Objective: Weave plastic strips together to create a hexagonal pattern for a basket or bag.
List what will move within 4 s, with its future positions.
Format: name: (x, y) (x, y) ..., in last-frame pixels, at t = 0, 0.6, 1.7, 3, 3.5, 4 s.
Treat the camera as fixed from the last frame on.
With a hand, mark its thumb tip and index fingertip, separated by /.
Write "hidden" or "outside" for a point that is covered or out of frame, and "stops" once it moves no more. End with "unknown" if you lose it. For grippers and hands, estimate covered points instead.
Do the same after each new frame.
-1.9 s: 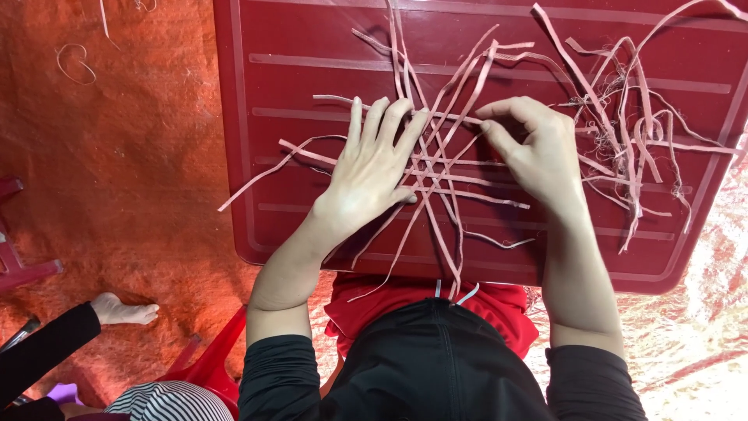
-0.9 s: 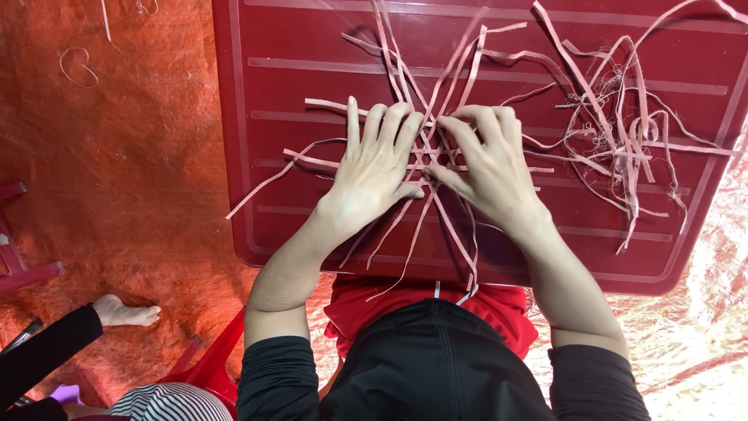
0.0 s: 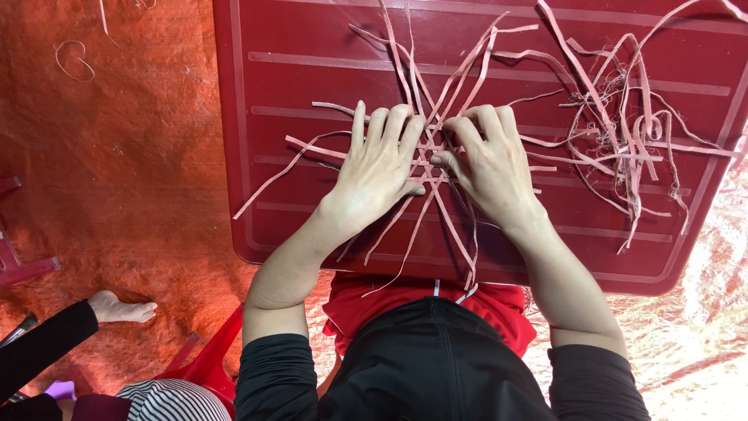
left hand: (418, 192)/(422, 120) (420, 196)/(421, 123) (417, 183)/(424, 125) (390, 154)/(393, 148) (395, 150)/(405, 144) (400, 145)/(404, 146)
right hand: (432, 157)/(445, 126) (450, 165)/(449, 129) (450, 189)/(451, 132) stops

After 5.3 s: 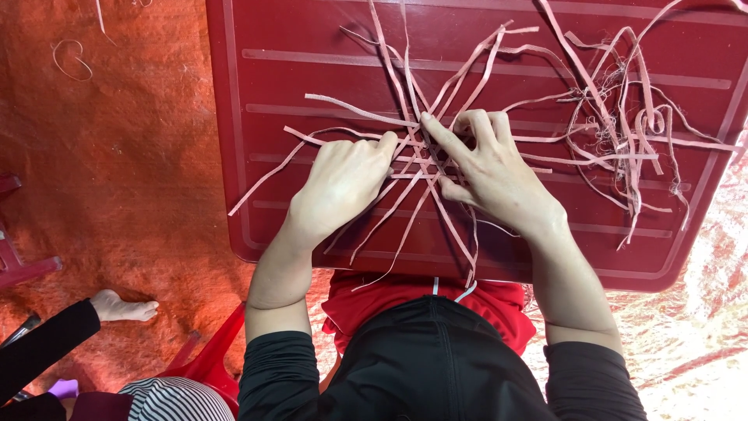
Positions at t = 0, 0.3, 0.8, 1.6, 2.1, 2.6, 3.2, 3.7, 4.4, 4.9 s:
woven lattice of pink plastic strips: (423, 153) (423, 153) (421, 152) (431, 154) (431, 156) (438, 157) (445, 160) (440, 159) (434, 161) (432, 161)
left hand: (379, 169)/(379, 160) (366, 158)/(370, 152) (354, 161)/(366, 145) (379, 187)/(387, 173) (425, 157)/(429, 156) (415, 120)/(419, 117) (421, 187)/(420, 137) (419, 180)/(421, 128) (416, 158)/(415, 134) (417, 172)/(413, 137)
right hand: (445, 183)/(426, 116) (444, 182)/(423, 119) (430, 168)/(423, 139) (414, 141)/(412, 139) (417, 156)/(416, 145) (413, 160)/(414, 155) (472, 162)/(470, 123) (459, 170)/(458, 133) (447, 176)/(449, 139) (449, 174)/(452, 142)

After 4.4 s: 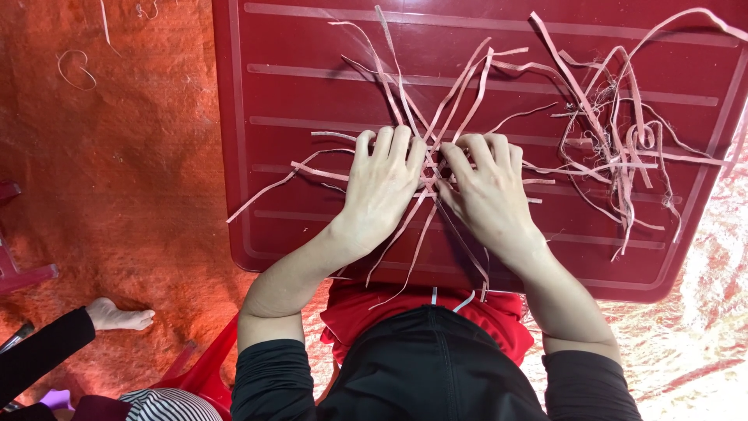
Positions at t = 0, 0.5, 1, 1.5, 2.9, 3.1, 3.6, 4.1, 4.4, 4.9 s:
left hand: (413, 168)/(411, 145) (414, 181)/(411, 148) (414, 184)/(411, 150) (414, 176)/(410, 152) (416, 178)/(414, 147) (417, 173)/(413, 149) (415, 170)/(409, 152) (380, 165)/(385, 157) (387, 169)/(391, 160) (407, 156)/(406, 150)
right hand: (443, 185)/(445, 150) (445, 183)/(447, 152) (444, 180)/(436, 157) (439, 181)/(435, 157) (437, 176)/(446, 146) (437, 179)/(443, 146) (444, 179)/(447, 146) (452, 146)/(449, 135) (452, 139)/(450, 142) (457, 142)/(452, 145)

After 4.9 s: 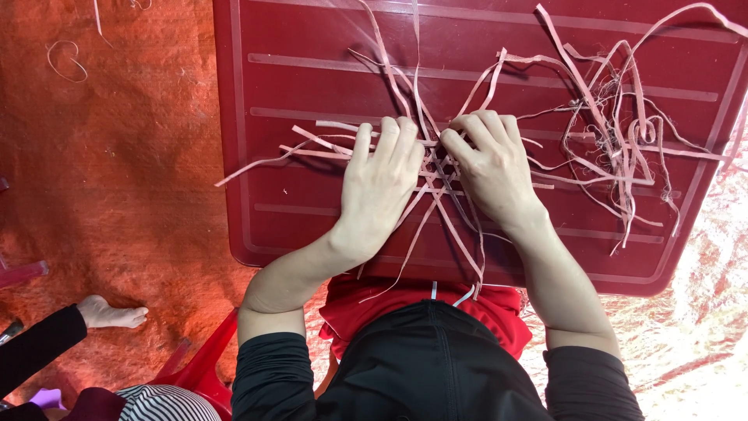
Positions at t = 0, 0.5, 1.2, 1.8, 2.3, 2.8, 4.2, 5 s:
left hand: (405, 151)/(404, 145) (399, 141)/(400, 144) (347, 110)/(353, 119) (313, 95)/(332, 71) (390, 154)/(408, 127) (400, 146)/(412, 127) (410, 140)/(414, 136) (387, 176)/(397, 162)
right hand: (455, 137)/(451, 140) (452, 139)/(448, 141) (455, 141)/(446, 141) (471, 138)/(450, 136) (466, 133)/(454, 135) (467, 135)/(451, 130) (437, 188)/(444, 146) (437, 188)/(427, 140)

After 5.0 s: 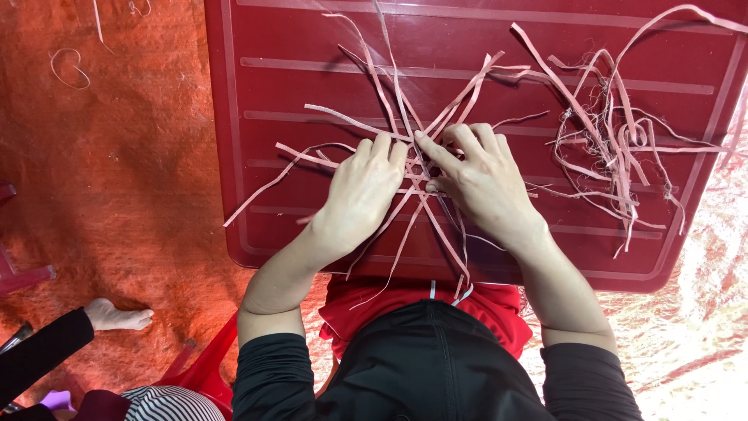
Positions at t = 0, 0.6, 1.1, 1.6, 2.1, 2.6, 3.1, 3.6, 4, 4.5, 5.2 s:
woven lattice of pink plastic strips: (417, 168) (419, 169) (417, 169) (419, 170) (418, 170) (418, 170) (418, 171) (425, 170) stops
left hand: (383, 174)/(392, 160) (379, 177)/(396, 157) (391, 184)/(399, 141) (392, 175)/(404, 144) (388, 168)/(402, 149) (406, 157)/(406, 138) (395, 154)/(408, 146) (404, 149)/(417, 145) (416, 149)/(423, 148) (410, 148)/(412, 152) (421, 146)/(408, 131)
right hand: (433, 186)/(421, 138) (431, 186)/(420, 138) (432, 189)/(437, 135) (433, 188)/(436, 148) (436, 182)/(437, 153) (434, 183)/(435, 152) (434, 163)/(434, 156) (443, 132)/(426, 124) (437, 133)/(424, 99) (439, 127)/(435, 131) (432, 140)/(424, 118)

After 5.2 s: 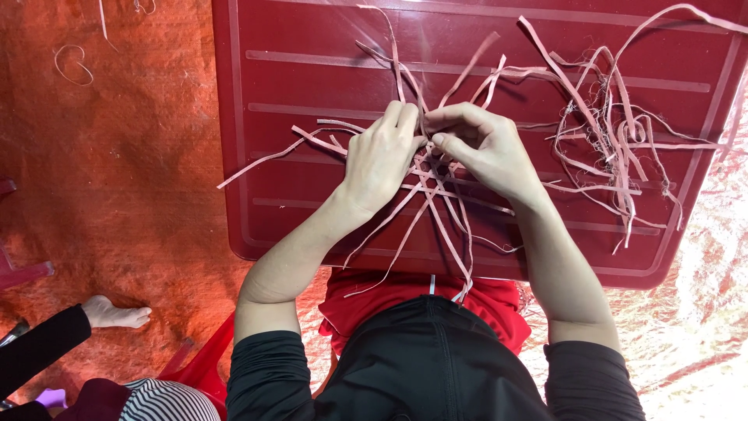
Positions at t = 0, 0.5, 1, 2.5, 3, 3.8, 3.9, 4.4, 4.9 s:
left hand: (422, 144)/(410, 129) (445, 147)/(445, 136) (439, 143)/(455, 119) (443, 137)/(449, 125) (447, 141)/(449, 138) (407, 127)/(408, 67) (408, 162)/(417, 108) (412, 172)/(420, 137) (410, 168)/(420, 140)
right hand: (434, 137)/(427, 116) (482, 124)/(471, 119) (471, 148)/(455, 149) (449, 126)/(458, 117) (453, 143)/(454, 137) (464, 143)/(469, 134) (451, 157)/(459, 134) (445, 173)/(444, 135) (446, 177)/(444, 138)

